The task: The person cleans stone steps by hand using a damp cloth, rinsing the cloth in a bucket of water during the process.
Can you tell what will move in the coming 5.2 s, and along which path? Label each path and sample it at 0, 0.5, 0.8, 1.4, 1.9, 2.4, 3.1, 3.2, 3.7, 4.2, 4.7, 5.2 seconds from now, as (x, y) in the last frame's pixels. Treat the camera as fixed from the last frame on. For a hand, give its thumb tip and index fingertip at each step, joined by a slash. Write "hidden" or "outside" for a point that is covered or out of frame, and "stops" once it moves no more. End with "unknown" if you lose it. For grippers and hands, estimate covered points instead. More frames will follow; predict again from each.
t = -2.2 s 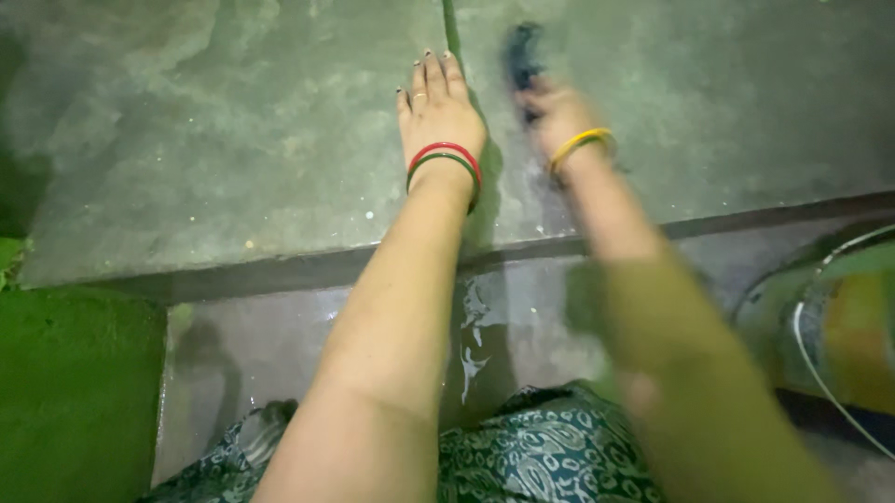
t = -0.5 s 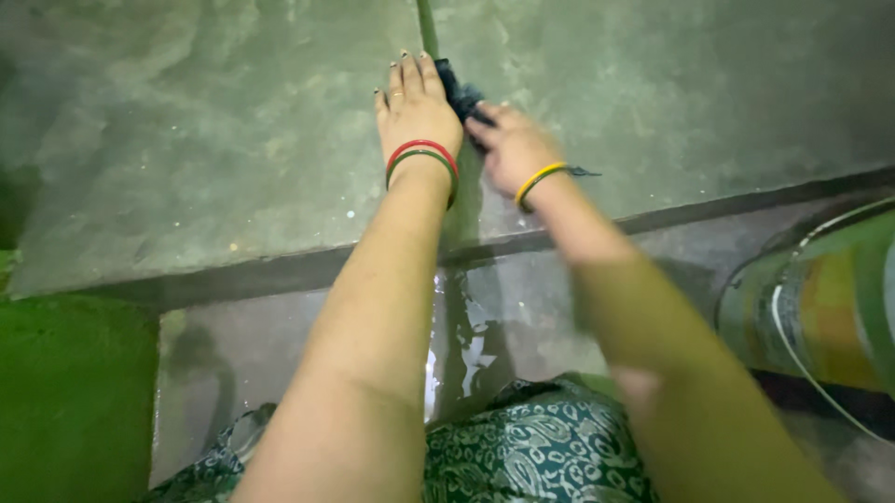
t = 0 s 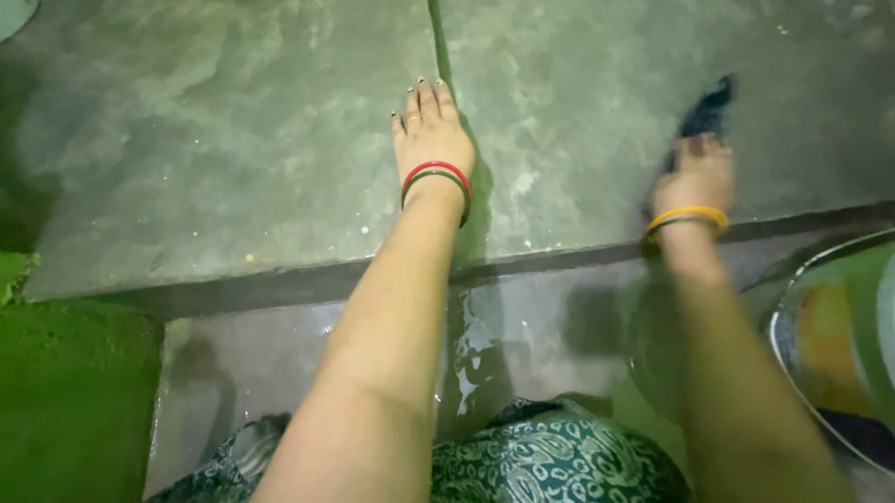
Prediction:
dark blue cleaning cloth: (696, 131) (599, 101) (755, 141) (611, 76) (729, 171) (740, 124) (480, 141) (505, 181) (521, 146) (742, 126) (582, 161) (503, 136)
left hand: (446, 124)/(435, 83) (436, 120)/(425, 81) (443, 127)/(432, 87) (448, 129)/(439, 86) (444, 119)/(434, 79) (447, 128)/(436, 86) (455, 119)/(442, 81) (455, 120)/(444, 80) (452, 120)/(441, 80) (450, 125)/(439, 84) (456, 126)/(444, 84) (472, 125)/(465, 88)
right hand: (672, 172)/(680, 143) (602, 126)/(606, 110) (740, 156)/(754, 156) (622, 98)/(631, 80) (685, 194)/(699, 169) (729, 147)/(734, 130) (491, 198)/(469, 171) (548, 229)/(520, 200) (527, 206)/(521, 169) (704, 160)/(711, 131) (611, 213)/(591, 183) (513, 186)/(494, 154)

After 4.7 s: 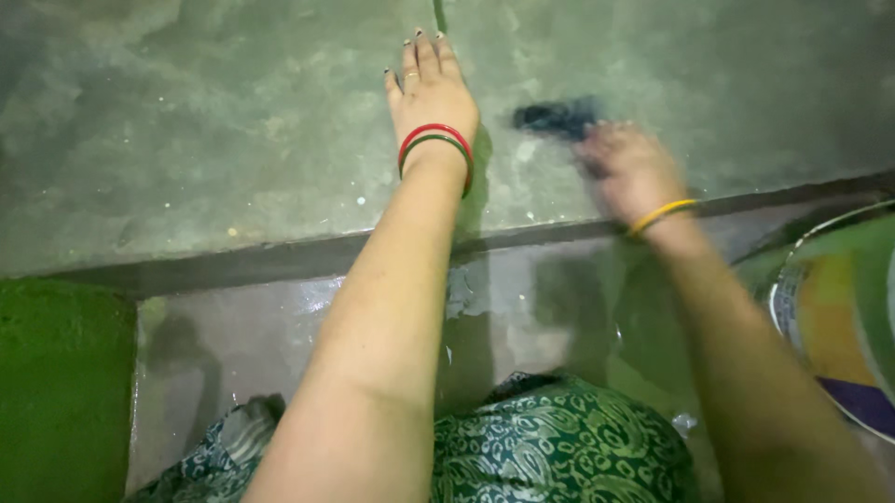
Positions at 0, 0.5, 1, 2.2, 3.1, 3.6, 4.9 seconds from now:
dark blue cleaning cloth: (579, 126) (495, 97) (836, 111) (700, 117) (552, 134) (405, 100) (226, 165)
left hand: (449, 84)/(434, 35) (466, 84)/(458, 40) (462, 79)/(460, 56) (457, 79)/(455, 66) (478, 86)/(482, 53) (244, 200)/(189, 143) (131, 261)/(37, 217)
right hand: (607, 182)/(588, 150) (505, 152)/(486, 117) (801, 135)/(828, 114) (684, 146)/(692, 121) (553, 193)/(548, 155) (435, 125)/(409, 79) (300, 197)/(242, 175)

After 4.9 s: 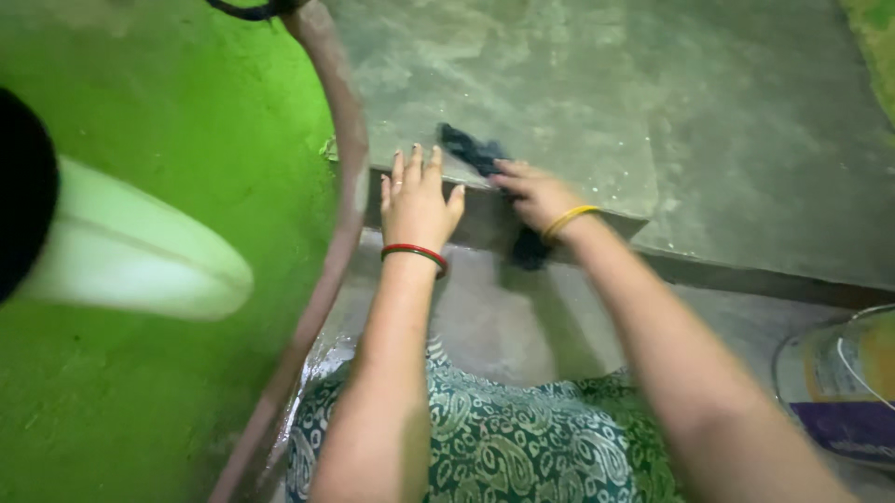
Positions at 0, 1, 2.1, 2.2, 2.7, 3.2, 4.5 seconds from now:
dark blue cleaning cloth: (495, 168) (635, 176) (510, 137) (474, 140) (603, 137) (516, 165) (487, 150)
left hand: (459, 188)/(433, 145) (464, 202)/(446, 161) (468, 203)/(464, 155) (467, 200)/(462, 151) (469, 192)/(463, 143) (456, 197)/(453, 154) (457, 199)/(449, 155)
right hand: (527, 203)/(501, 177) (629, 203)/(621, 176) (516, 178)/(505, 156) (493, 182)/(472, 151) (590, 153)/(590, 130) (553, 191)/(520, 169) (504, 187)/(489, 162)

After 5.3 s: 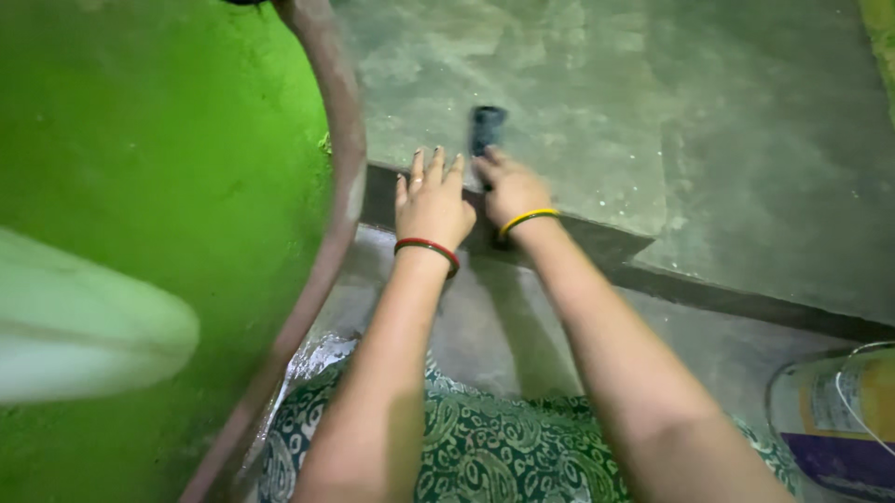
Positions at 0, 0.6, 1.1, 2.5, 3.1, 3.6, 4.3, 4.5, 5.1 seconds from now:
dark blue cleaning cloth: (485, 151) (562, 133) (552, 168) (488, 112) (575, 155) (458, 164) (440, 141) (529, 164) (432, 113)
left hand: (458, 199)/(459, 156) (469, 185)/(442, 142) (466, 190)/(440, 148) (454, 170)/(443, 130) (459, 188)/(445, 148) (455, 190)/(436, 146) (452, 184)/(437, 148) (458, 192)/(440, 153) (454, 159)/(442, 129)
right hand: (502, 192)/(489, 163) (552, 163)/(550, 149) (582, 207)/(556, 179) (491, 158)/(477, 128) (568, 185)/(589, 149) (487, 195)/(467, 172) (454, 187)/(441, 161) (557, 204)/(540, 169) (447, 157)/(439, 135)

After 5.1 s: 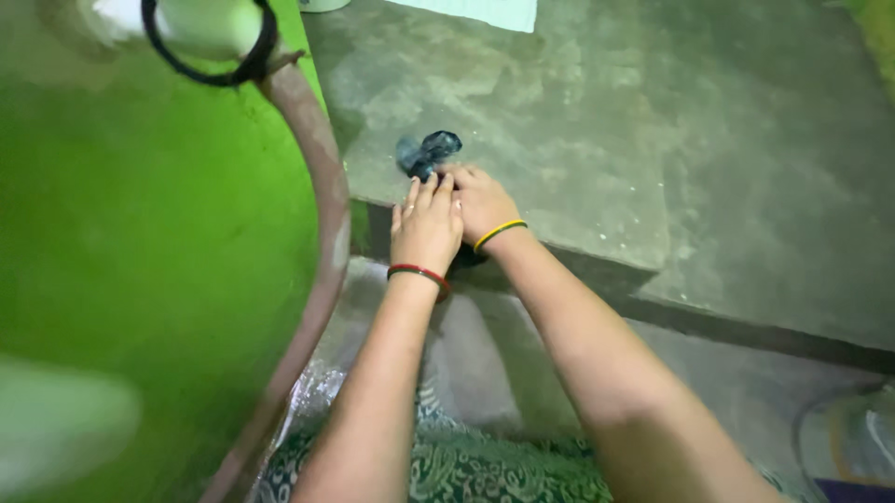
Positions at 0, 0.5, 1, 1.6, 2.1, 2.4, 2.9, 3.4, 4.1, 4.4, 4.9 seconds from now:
dark blue cleaning cloth: (434, 162) (471, 121) (606, 176) (706, 314) (747, 365) (724, 349) (694, 326) (848, 411) outside outside outside
left hand: (456, 205)/(443, 177) (454, 162)/(436, 148) (445, 175)/(430, 157) (624, 331)/(638, 261) (695, 333)/(691, 316) (671, 321)/(669, 307) (658, 352)/(633, 326) (650, 254)/(628, 246) outside outside outside
right hand: (450, 202)/(441, 182) (483, 133)/(464, 113) (618, 186)/(604, 167) (712, 315)/(715, 278) (795, 381)/(788, 341) (756, 349)/(754, 315) (766, 301)/(756, 272) outside outside outside outside

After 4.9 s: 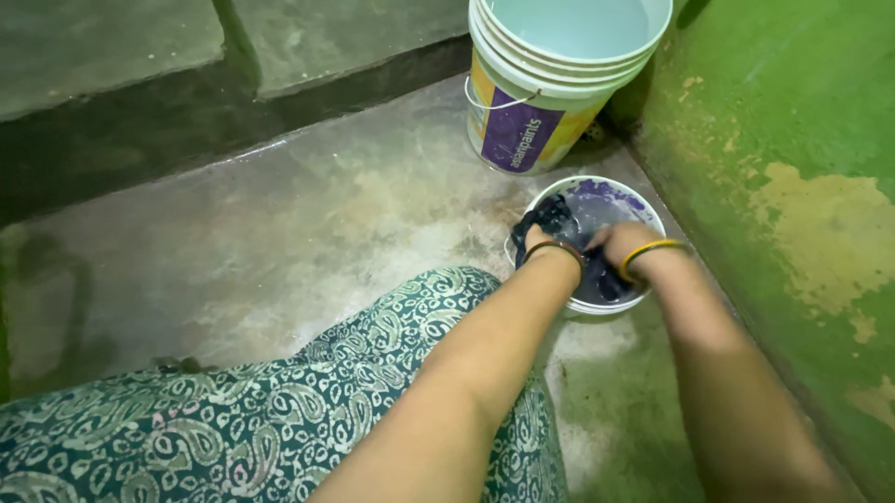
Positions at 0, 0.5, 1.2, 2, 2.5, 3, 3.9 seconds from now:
dark blue cleaning cloth: (566, 235) (554, 225) (602, 218) (628, 209) (629, 230) (640, 254) (647, 242)
left hand: (567, 259)/(560, 253) (566, 255)/(567, 244) (588, 192)/(581, 165) (619, 252)/(614, 187) (615, 258)/(610, 196) (633, 223)/(679, 219) (607, 219)/(669, 221)
right hand: (610, 250)/(585, 249) (578, 257)/(578, 257) (628, 260)/(634, 221) (641, 203)/(673, 162) (631, 219)/(605, 213) (627, 274)/(617, 260) (635, 246)/(631, 233)

